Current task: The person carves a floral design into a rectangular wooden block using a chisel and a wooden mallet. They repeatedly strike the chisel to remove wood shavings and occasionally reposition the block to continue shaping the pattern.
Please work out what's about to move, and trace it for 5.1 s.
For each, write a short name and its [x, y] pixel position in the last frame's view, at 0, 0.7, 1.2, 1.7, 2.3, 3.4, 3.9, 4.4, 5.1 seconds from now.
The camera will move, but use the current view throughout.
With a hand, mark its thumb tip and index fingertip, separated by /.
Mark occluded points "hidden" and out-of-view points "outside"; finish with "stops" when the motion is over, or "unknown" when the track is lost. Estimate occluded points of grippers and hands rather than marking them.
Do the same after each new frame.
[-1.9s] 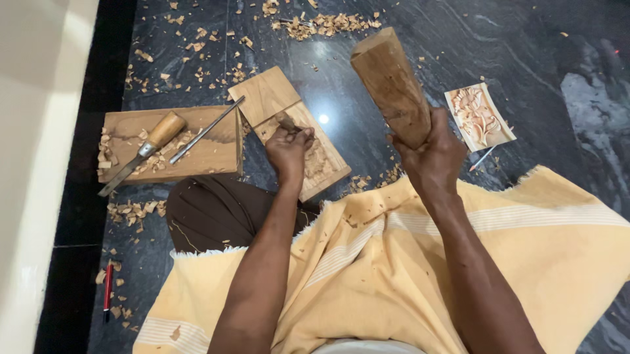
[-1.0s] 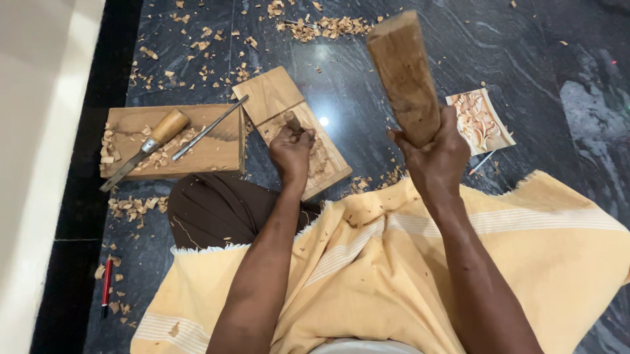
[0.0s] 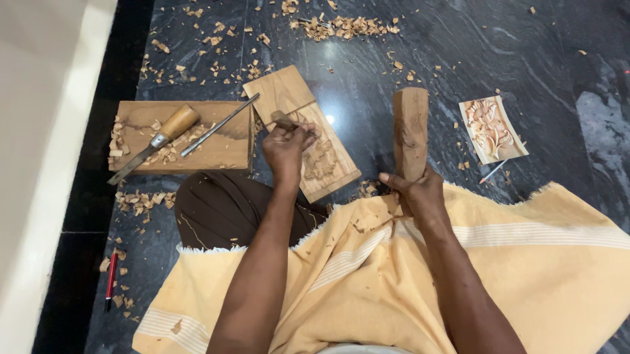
wooden mallet: [411, 140] [416, 112] [396, 132] [384, 148] [381, 154] [381, 153] [380, 152] [388, 159] [388, 160]
carved wooden block: [302, 133] [302, 133] [302, 133] [302, 133] [287, 138] [296, 136] stops
thin chisel with dark handle: [294, 128] [314, 132] [276, 118] [252, 114] [243, 114] [234, 118] [242, 118] [247, 106] [265, 107]
left hand: [303, 125]/[303, 123] [324, 132]/[323, 132] [285, 114]/[284, 111] [252, 104]/[250, 99] [229, 93]/[241, 97] [193, 91]/[233, 94] [228, 98]/[232, 95] [241, 82]/[247, 85] [259, 80]/[266, 80]
right hand: [382, 175]/[398, 167] [388, 157]/[418, 143] [389, 174]/[418, 151] [382, 170]/[401, 145] [336, 196]/[339, 169] [388, 166]/[405, 158] [379, 176]/[399, 156] [386, 201]/[402, 178] [381, 190]/[402, 166]

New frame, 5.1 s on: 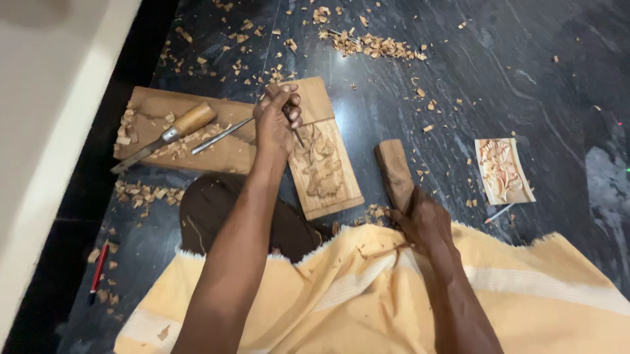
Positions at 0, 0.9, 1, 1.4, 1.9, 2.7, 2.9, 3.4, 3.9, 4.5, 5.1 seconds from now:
wooden mallet: [399, 183] [393, 179] [394, 180] [392, 179] [395, 179] [398, 182] [398, 179] [397, 182] [398, 187] [498, 169] [482, 172]
thin chisel with dark handle: [287, 115] [304, 105] [306, 107] [306, 103] [145, 217] [164, 228] [169, 230] [179, 236] stops
wide chisel with orange wooden handle: [169, 136] [169, 136] [169, 136] [169, 136] [169, 136] [187, 107] [288, 92] [411, 155] [407, 154] stops
left hand: [285, 88]/[291, 89] [306, 80]/[310, 81] [309, 83]/[313, 84] [312, 97]/[308, 79] [162, 200]/[161, 186] [200, 102]/[193, 73] [310, 93]/[312, 48] [467, 166]/[469, 128] [449, 166]/[453, 133] [443, 159]/[449, 131] [436, 156]/[443, 145]
right hand: [388, 211]/[412, 190] [383, 209]/[408, 190] [385, 210]/[409, 189] [386, 210]/[409, 190] [385, 210]/[410, 200] [390, 212]/[414, 195] [389, 210]/[413, 191] [389, 216]/[401, 200] [392, 221]/[406, 199] [456, 198]/[472, 187] [453, 199]/[482, 187]

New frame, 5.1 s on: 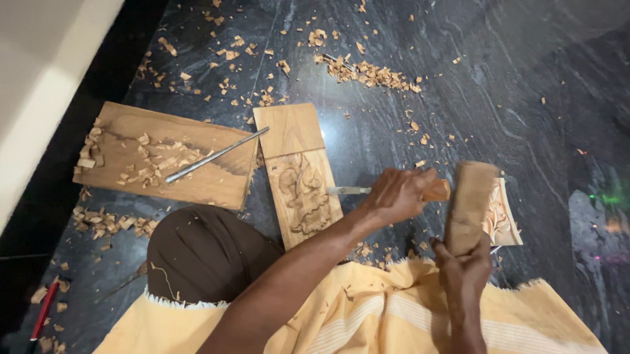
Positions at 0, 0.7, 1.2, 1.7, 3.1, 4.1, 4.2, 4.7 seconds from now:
wooden mallet: [469, 213] [483, 215] [487, 222] [476, 242] [413, 235] [437, 281] [437, 281] [419, 229]
wide chisel with orange wooden handle: [391, 190] [388, 192] [384, 193] [382, 197] [357, 188] [314, 160] [328, 150] [387, 207]
left hand: [424, 192]/[432, 183] [414, 191]/[427, 184] [411, 199]/[434, 195] [407, 207]/[420, 203] [417, 206]/[432, 197] [362, 116]/[356, 91] [372, 114]/[370, 84] [427, 224]/[440, 196]
right hand: [438, 238]/[467, 228] [434, 238]/[460, 226] [433, 241]/[452, 235] [424, 250]/[448, 246] [398, 247]/[419, 237] [290, 220]/[298, 199] [290, 225]/[298, 201] [413, 231]/[432, 214]

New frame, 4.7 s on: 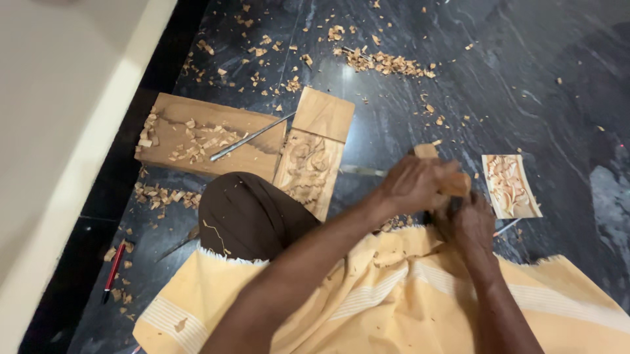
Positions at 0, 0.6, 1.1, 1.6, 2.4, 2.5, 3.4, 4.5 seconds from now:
wooden mallet: [436, 187] [435, 179] [501, 188] [490, 179] [534, 188] [524, 185] [446, 171] [441, 183]
wide chisel with orange wooden handle: [407, 178] [378, 168] [395, 177] [392, 173] [392, 170] [393, 169] [391, 172] [389, 175]
left hand: [445, 197]/[457, 169] [423, 185]/[407, 176] [427, 187]/[428, 174] [418, 177]/[429, 164] [420, 177]/[424, 168] [421, 177]/[424, 166] [417, 171]/[431, 157] [414, 179]/[429, 163]
right hand: [433, 212]/[451, 195] [424, 216]/[445, 206] [475, 221]/[488, 212] [450, 214]/[480, 208] [495, 214]/[540, 210] [485, 210]/[532, 204] [433, 210]/[456, 195] [431, 220]/[462, 206]

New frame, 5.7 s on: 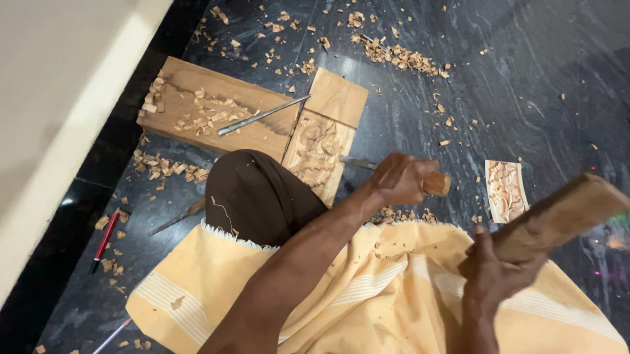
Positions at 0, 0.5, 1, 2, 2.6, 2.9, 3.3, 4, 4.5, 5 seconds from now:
wooden mallet: [546, 224] [455, 214] [509, 227] [531, 233] [498, 244] [509, 245] [500, 239] [534, 247] [504, 232] [496, 228]
wide chisel with orange wooden handle: [397, 173] [391, 179] [391, 182] [389, 178] [390, 181] [394, 182] [391, 181] [390, 179] [391, 176] [381, 183]
left hand: [421, 181]/[432, 172] [409, 202]/[422, 191] [412, 200]/[421, 193] [410, 198]/[415, 187] [414, 201]/[415, 194] [420, 202]/[425, 194] [416, 197]/[422, 192] [415, 196]/[416, 189] [413, 191]/[418, 188] [402, 207]/[413, 192]
right hand: [480, 229]/[530, 232] [418, 230]/[446, 228] [453, 235]/[486, 237] [468, 239]/[510, 241] [451, 250]/[475, 251] [457, 249]/[484, 251] [443, 239]/[456, 237] [479, 246]/[510, 247] [438, 232]/[455, 234] [446, 241]/[468, 240]

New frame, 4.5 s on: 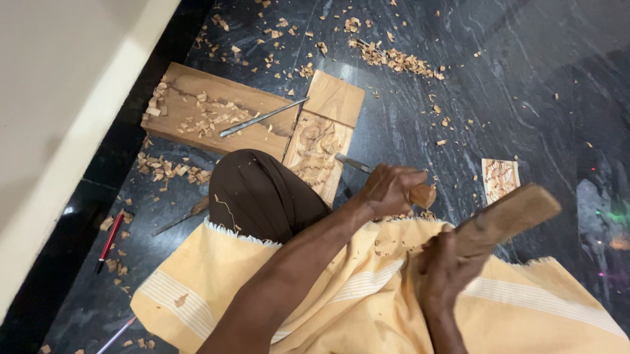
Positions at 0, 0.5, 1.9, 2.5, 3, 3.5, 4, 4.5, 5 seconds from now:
wooden mallet: [497, 226] [489, 223] [513, 237] [540, 215] [571, 81] [535, 36] [496, 54] [550, 63] [508, 41]
wide chisel with orange wooden handle: [387, 177] [377, 183] [366, 117] [335, 100] [342, 103] [335, 105] [319, 99] [326, 102] [319, 111]
left hand: [409, 191]/[413, 188] [398, 205]/[408, 191] [394, 98]/[392, 91] [365, 73]/[355, 81] [368, 90]/[362, 95] [359, 91]/[358, 89] [334, 70]/[332, 60] [353, 73]/[343, 77] [337, 86]/[335, 83]
right hand: [433, 229]/[450, 230] [441, 237]/[463, 235] [465, 246]/[490, 248] [474, 227]/[507, 224] [546, 75]/[542, 74] [493, 56]/[523, 35] [475, 92]/[513, 52] [495, 102]/[545, 68] [468, 73]/[516, 36]

